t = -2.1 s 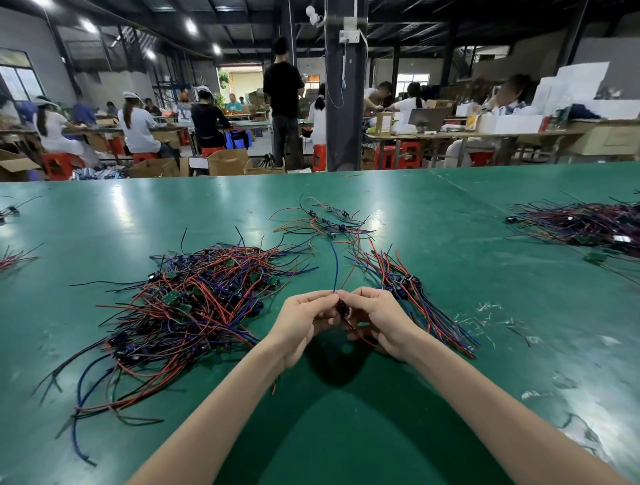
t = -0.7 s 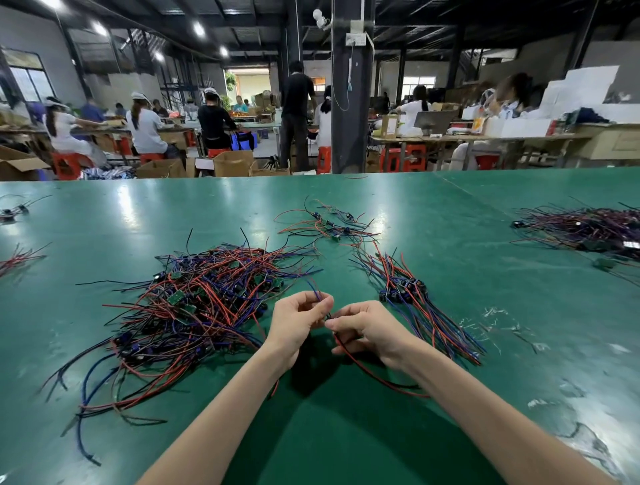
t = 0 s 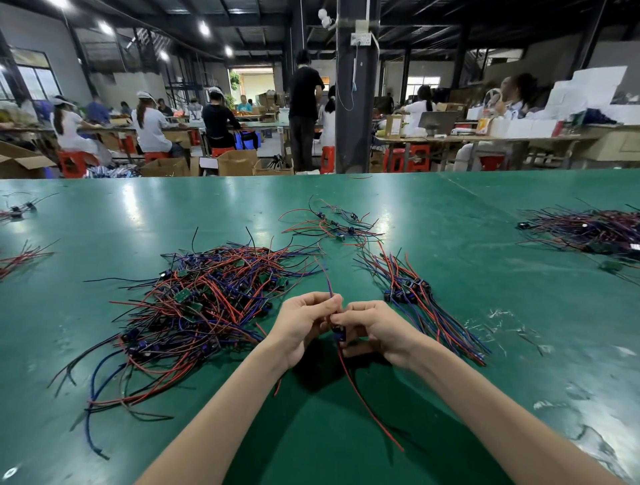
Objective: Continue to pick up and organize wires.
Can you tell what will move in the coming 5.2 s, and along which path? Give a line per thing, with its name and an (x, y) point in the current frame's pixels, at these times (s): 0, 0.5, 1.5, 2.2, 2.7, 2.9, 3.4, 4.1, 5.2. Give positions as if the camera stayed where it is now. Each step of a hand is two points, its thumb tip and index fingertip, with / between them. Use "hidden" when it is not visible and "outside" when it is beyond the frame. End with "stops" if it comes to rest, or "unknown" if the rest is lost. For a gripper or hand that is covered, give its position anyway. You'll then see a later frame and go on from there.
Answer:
small circuit module with red, blue and black wires: (338, 332) (338, 331) (348, 338) (341, 346) (340, 351) (339, 354) (335, 355) (337, 363) (358, 312)
left hand: (340, 300)/(340, 303) (344, 300)/(337, 305) (319, 285)/(310, 293) (287, 268)/(283, 277) (285, 269)/(281, 276) (287, 268)/(285, 278) (287, 262)/(286, 274) (296, 274)/(291, 280) (356, 317)/(359, 321)
right hand: (329, 321)/(333, 323) (328, 319)/(329, 323) (325, 328)/(337, 335) (316, 332)/(332, 340) (317, 335)/(332, 346) (316, 340)/(328, 351) (314, 341)/(328, 347) (314, 350)/(332, 351) (345, 291)/(358, 302)

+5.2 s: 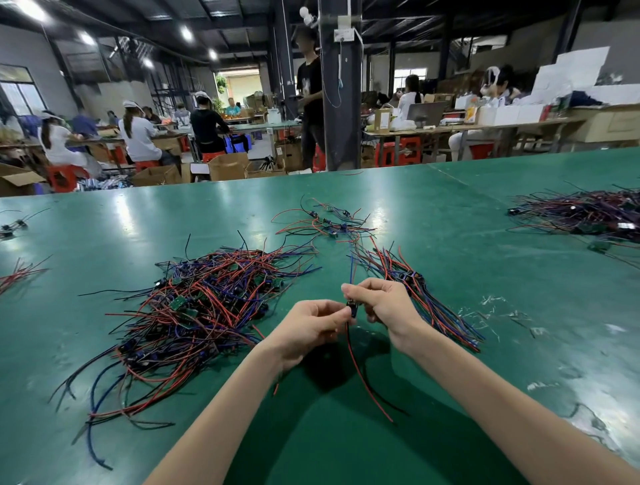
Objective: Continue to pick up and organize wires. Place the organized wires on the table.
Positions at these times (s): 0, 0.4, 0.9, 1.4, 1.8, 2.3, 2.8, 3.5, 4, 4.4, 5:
small circuit module with red, blue and black wires: (352, 307) (348, 295) (346, 289) (350, 282) (367, 271) (378, 266) (376, 265) (380, 265) (390, 249) (412, 267) hidden
left hand: (350, 312)/(354, 316) (351, 306)/(358, 311) (351, 306)/(364, 312) (358, 311)/(368, 317) (376, 318)/(386, 323) (392, 335)/(401, 341) (394, 333)/(406, 345) (396, 335)/(398, 376) (407, 340)/(422, 374) (404, 342)/(419, 365) (382, 327)/(395, 335)
right hand: (339, 287)/(351, 298) (341, 277)/(342, 293) (339, 291)/(338, 299) (341, 291)/(341, 300) (356, 277)/(356, 286) (367, 270)/(368, 280) (367, 269)/(367, 280) (371, 268)/(367, 277) (380, 256)/(377, 262) (407, 271)/(413, 282) (384, 293)/(407, 270)

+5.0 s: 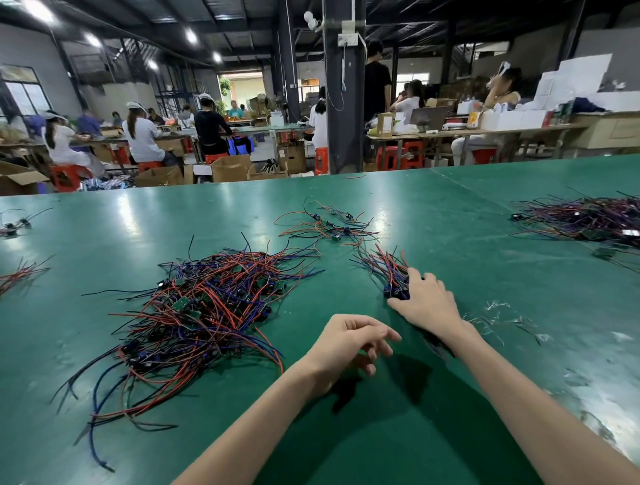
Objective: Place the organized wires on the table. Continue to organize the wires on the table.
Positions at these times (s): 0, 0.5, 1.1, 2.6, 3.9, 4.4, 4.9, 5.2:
small circuit module with red and black wires: (181, 304) (181, 304) hidden (357, 295) (319, 215) hidden hidden hidden
small circuit module with long red and black wires: hidden hidden hidden (292, 358) (292, 358) (274, 340) (302, 284) (332, 230)
left hand: (385, 332)/(399, 340) (300, 296)/(319, 266) (188, 303)/(185, 298) (343, 322)/(342, 305) (299, 237)/(302, 244) (273, 335)/(276, 329) (301, 290)/(300, 290) (289, 214)/(270, 206)
right hand: (387, 297)/(410, 275) (358, 306)/(366, 273) (349, 309)/(349, 285) (358, 281)/(350, 286) (351, 291)/(344, 312) stops

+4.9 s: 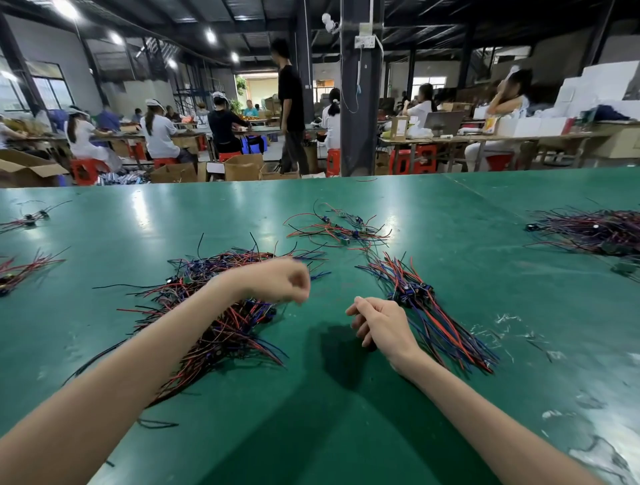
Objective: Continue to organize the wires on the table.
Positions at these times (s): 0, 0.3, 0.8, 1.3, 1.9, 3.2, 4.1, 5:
small circuit module with long red and black wires: (308, 287) (340, 234) hidden hidden hidden hidden hidden hidden
small circuit module with red, blue and black wires: hidden hidden hidden (258, 296) (250, 227) (345, 321) (337, 333) (348, 342)
left hand: (307, 294)/(305, 293) (298, 216)/(280, 207) (232, 278)/(232, 277) (267, 291)/(263, 292) (243, 212)/(235, 221) (336, 297)/(347, 301) (331, 302)/(333, 299) (318, 287)/(320, 298)
right hand: (358, 298)/(349, 318) (362, 298)/(352, 317) (358, 300)/(349, 318) (358, 301)/(349, 319) (356, 301)/(347, 321) (341, 304)/(328, 314) (331, 323)/(324, 326) (335, 330)/(341, 338)

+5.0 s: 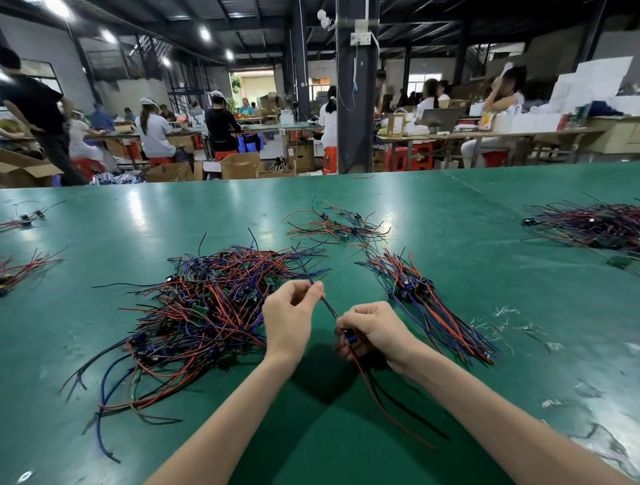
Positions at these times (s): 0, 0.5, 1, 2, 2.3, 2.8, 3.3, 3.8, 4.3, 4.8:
small circuit module with red, blue and black wires: (350, 337) (353, 338) (353, 337) (353, 341) (353, 341) (348, 338) (350, 345) (339, 350) (364, 304) (354, 298)
left hand: (319, 283)/(322, 293) (292, 264)/(297, 273) (286, 268)/(294, 269) (282, 274)/(295, 275) (281, 273)/(294, 274) (276, 273)/(290, 273) (280, 272)/(283, 279) (275, 264)/(287, 268) (362, 320)/(368, 320) (349, 315)/(357, 318)
right hand: (337, 325)/(343, 332) (338, 329)/(344, 336) (339, 327)/(342, 336) (340, 330)/(342, 338) (340, 332)/(341, 340) (336, 331)/(337, 339) (335, 335)/(334, 345) (321, 336)/(324, 349) (357, 286)/(354, 295) (343, 311)/(339, 295)

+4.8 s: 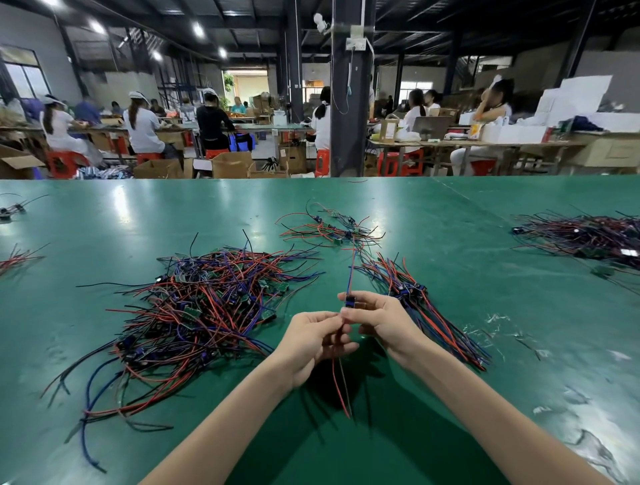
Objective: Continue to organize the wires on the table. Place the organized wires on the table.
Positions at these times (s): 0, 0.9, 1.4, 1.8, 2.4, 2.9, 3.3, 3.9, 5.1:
small circuit module with red, blue and black wires: (350, 303) (376, 289) (381, 286) (384, 287) (388, 283) (416, 265) (416, 286) hidden hidden
left hand: (345, 320)/(353, 323) (381, 336)/(390, 337) (390, 343)/(400, 360) (395, 345)/(404, 368) (403, 359)/(406, 383) (393, 344)/(405, 358) (378, 336)/(391, 350) (346, 312)/(352, 306) (301, 286)/(304, 279)
right hand: (338, 316)/(335, 300) (365, 300)/(367, 285) (369, 294)/(374, 279) (374, 291)/(386, 271) (377, 292)/(389, 273) (407, 271)/(421, 258) (411, 290)/(415, 278) (403, 279)/(410, 265) (333, 319)/(331, 313)

